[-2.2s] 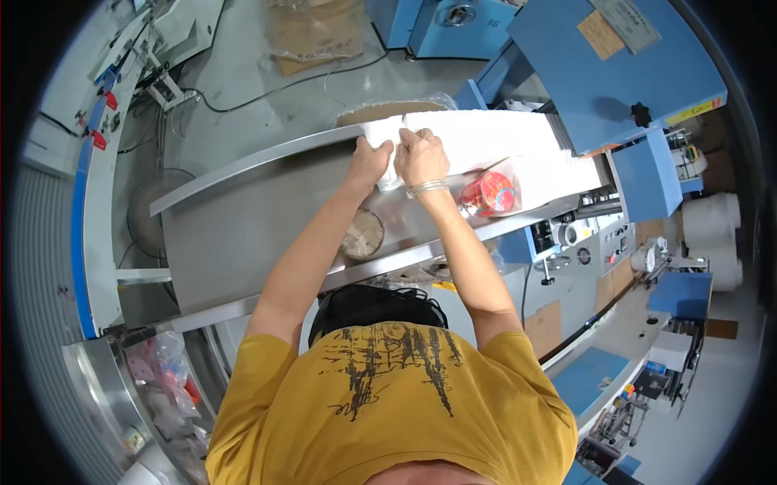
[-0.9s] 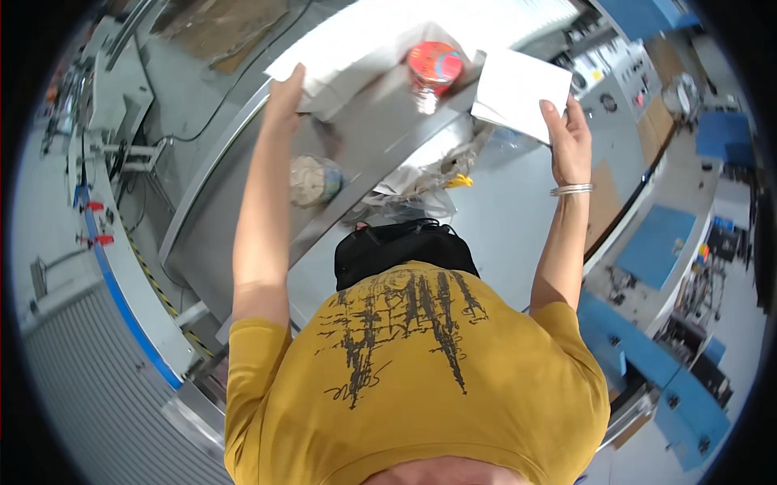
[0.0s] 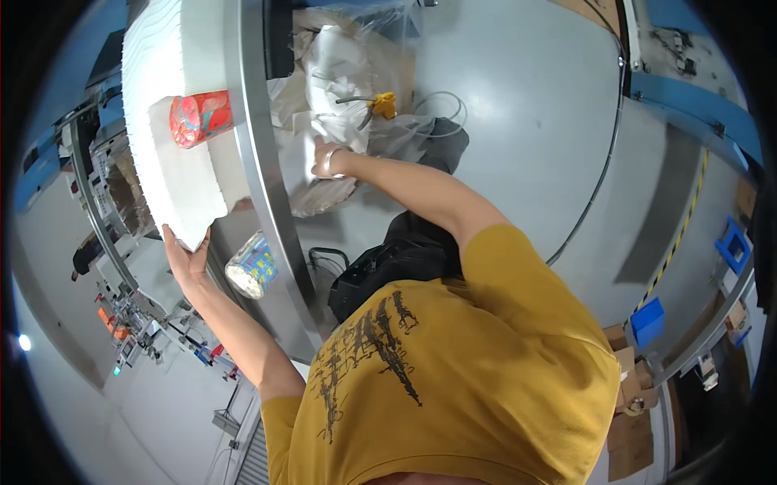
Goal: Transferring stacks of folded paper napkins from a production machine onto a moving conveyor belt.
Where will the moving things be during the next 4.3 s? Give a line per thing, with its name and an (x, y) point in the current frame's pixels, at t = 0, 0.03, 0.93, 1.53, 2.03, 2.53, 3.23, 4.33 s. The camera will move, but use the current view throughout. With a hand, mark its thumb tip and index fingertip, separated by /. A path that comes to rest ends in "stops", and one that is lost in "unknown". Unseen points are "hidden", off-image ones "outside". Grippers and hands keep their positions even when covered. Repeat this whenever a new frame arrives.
long row of folded white napkins: (168, 133) (166, 139) (143, 181) (153, 145) (162, 141) (160, 137) (179, 136) (207, 276)
left hand: (163, 223)/(173, 213) (163, 228)/(174, 218) (197, 238)/(205, 214) (181, 201)/(189, 201) (178, 208)/(185, 201) (181, 203)/(187, 199) (187, 192)/(211, 195) (225, 300)/(231, 285)
right hand: (313, 178)/(323, 163) (309, 174)/(325, 157) (214, 241)/(206, 235) (145, 37)/(143, 37) (143, 28)/(147, 21) (146, 26)/(150, 23) (153, 52)/(176, 14) (179, 209)/(185, 161)

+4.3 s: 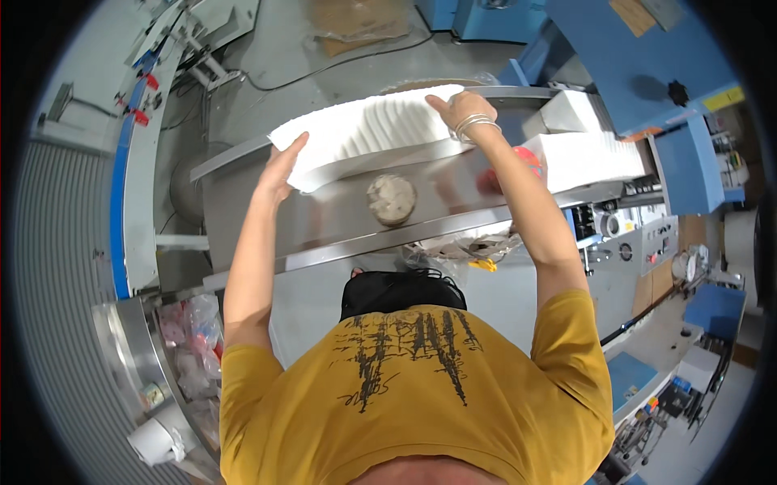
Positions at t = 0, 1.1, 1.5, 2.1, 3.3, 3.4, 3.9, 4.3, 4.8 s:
long row of folded white napkins: (370, 133) (285, 203) (362, 160) (420, 131) (338, 158) (321, 167) (153, 316) (144, 350) (141, 332)
can with whitish top: (391, 199) (407, 189) (498, 129) (551, 128) (551, 128) (551, 128) hidden hidden hidden
left hand: (307, 134)/(306, 130) (228, 211)/(230, 204) (295, 185)/(289, 181) (353, 140)/(345, 141) (297, 185)/(289, 167) (283, 194)/(275, 174) (158, 330)/(152, 311) (144, 377)/(148, 370) (137, 360)/(153, 374)
right hand: (425, 99)/(458, 108) (323, 201)/(365, 170) (410, 125)/(407, 122) (467, 105)/(472, 106) (393, 143)/(398, 119) (378, 146)/(386, 120) (172, 266)/(176, 235) (134, 325)/(137, 312) (126, 309)/(129, 300)

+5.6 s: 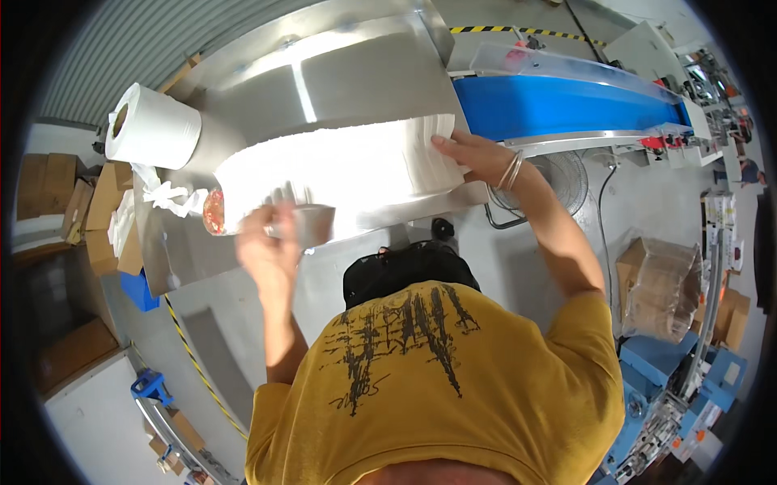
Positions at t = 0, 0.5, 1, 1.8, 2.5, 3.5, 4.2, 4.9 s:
small white napkin stack: hidden hidden hidden (456, 116) (460, 119) (596, 98) stops
small white napkin stack: hidden hidden hidden hidden hidden (568, 76) (681, 89) (681, 89)
left hand: (299, 211)/(283, 211) (416, 208)/(409, 198) (436, 170)/(421, 144) (444, 166)/(436, 135) (443, 163)/(442, 140) (428, 166)/(428, 145) (415, 171)/(418, 148) (405, 169)/(404, 149)
right hand: (431, 133)/(433, 142) (447, 133)/(430, 139) (443, 141)/(430, 124) (449, 141)/(432, 119) (455, 141)/(436, 129) (451, 150)/(431, 122) (489, 118)/(487, 87) (507, 102)/(514, 74)

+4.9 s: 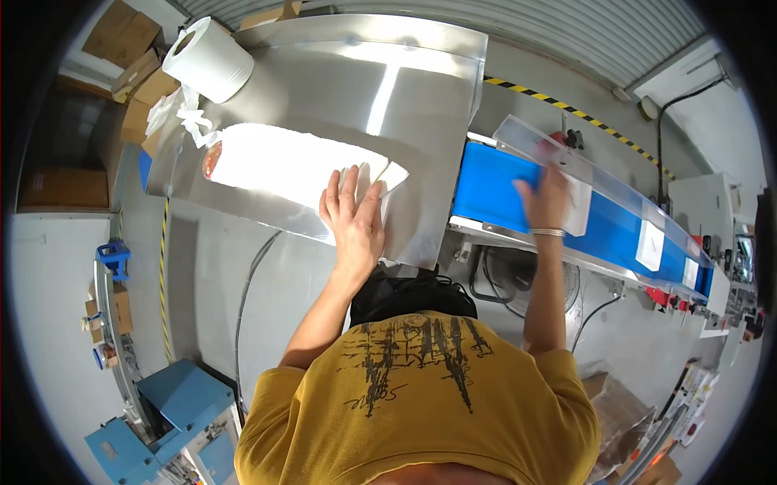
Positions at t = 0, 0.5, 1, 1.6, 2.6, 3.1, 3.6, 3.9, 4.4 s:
small white napkin stack: (395, 177) (515, 180) (606, 217) (606, 217) (606, 217) (606, 217) (606, 217) hidden hidden
small white napkin stack: hidden hidden (402, 175) (641, 231) (641, 231) (641, 231) (641, 231) (641, 231) hidden
small white napkin stack: hidden hidden hidden hidden (337, 165) (557, 195) stops
small white napkin stack: hidden hidden hidden hidden hidden (354, 164) (452, 169) (478, 172) (478, 172)
small white napkin stack: hidden hidden hidden hidden hidden hidden hidden (346, 162) (465, 172)
left hand: (373, 203)/(379, 186) (358, 195)/(358, 173) (360, 198)/(356, 174) (358, 198)/(363, 179) (340, 190)/(337, 166) (332, 189)/(339, 172) (329, 182)/(325, 161) (326, 187)/(330, 171) (315, 179)/(314, 159)
right hand: (518, 188)/(539, 163) (522, 170)/(529, 181) (405, 185)/(406, 168) (408, 195)/(406, 157) (387, 181)/(388, 159) (497, 178)/(522, 157) (489, 174)/(491, 174) (478, 179)/(499, 154) (486, 182)/(490, 165)

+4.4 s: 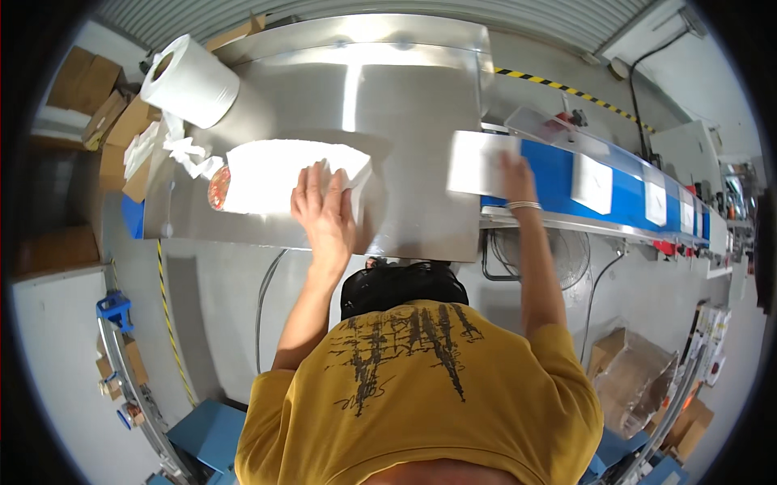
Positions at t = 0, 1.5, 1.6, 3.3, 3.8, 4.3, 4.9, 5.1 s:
small white napkin stack: (482, 164) (638, 195) (638, 195) hidden hidden hidden hidden hidden
small white napkin stack: hidden (377, 174) (470, 165) (646, 201) (646, 201) (646, 201) hidden hidden
small white napkin stack: hidden hidden hidden (442, 163) (633, 198) stops
small white napkin stack: hidden hidden hidden hidden (241, 185) (512, 162) (701, 224) (701, 224)
small white napkin stack: hidden hidden hidden hidden hidden hidden (312, 180) (470, 160)
left hand: (343, 194)/(340, 173) (331, 189)/(320, 166) (327, 189)/(319, 166) (297, 188)/(290, 166) (308, 193)/(311, 175) (290, 187)/(287, 168) (287, 185)/(264, 163) (278, 187)/(273, 167)
right hand: (497, 170)/(499, 153) (413, 165)/(413, 157) (494, 156)/(494, 155) (478, 161)/(474, 151) (347, 176)/(341, 145) (529, 157)/(550, 152) (372, 157)/(375, 147) (501, 173)/(495, 151)

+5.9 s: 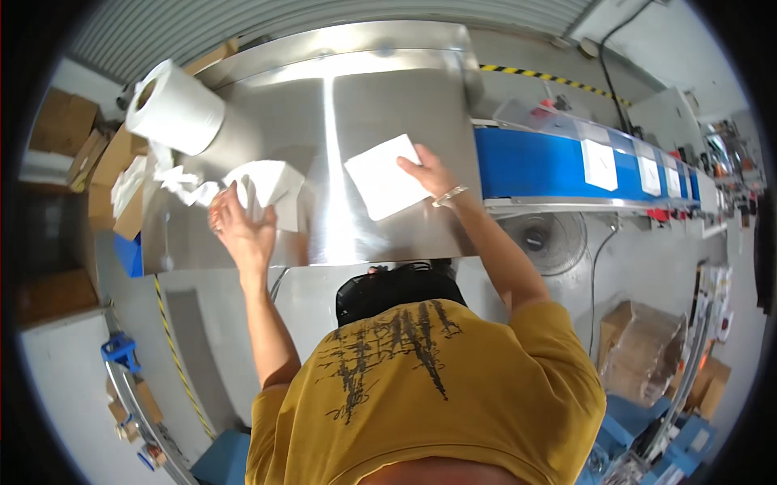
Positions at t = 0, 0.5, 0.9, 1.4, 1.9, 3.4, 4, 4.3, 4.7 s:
long row of folded white napkins: (267, 192) (421, 190) (416, 182) (420, 185) (408, 175) hidden hidden hidden hidden
small white napkin stack: (386, 177) (550, 157) (600, 165) (600, 165) (600, 165) hidden hidden hidden hidden
small white napkin stack: hidden hidden (451, 190) (506, 169) (606, 172) (606, 172) (606, 172) hidden hidden
small white napkin stack: hidden hidden hidden hidden (421, 181) (702, 191) stops
small white napkin stack: hidden hidden hidden hidden hidden (429, 186) (597, 167) (641, 175) (641, 175)
small white napkin stack: hidden hidden hidden hidden hidden (393, 176) (380, 200) (471, 184) (529, 198)
left hand: (272, 208)/(237, 181) (406, 217)/(410, 181) (409, 217)/(422, 195) (400, 208)/(395, 178) (400, 204)/(405, 185) (402, 207)/(394, 187) (368, 202)/(357, 192) (458, 193)/(461, 165) (526, 186)/(522, 163)
right hand: (399, 159)/(400, 156) (551, 153)/(572, 148) (449, 203)/(449, 173) (516, 161)/(514, 164) (463, 186)/(464, 154) (422, 201)/(416, 171) (599, 159)/(604, 159) (582, 163)/(577, 152) (542, 184)/(532, 181)

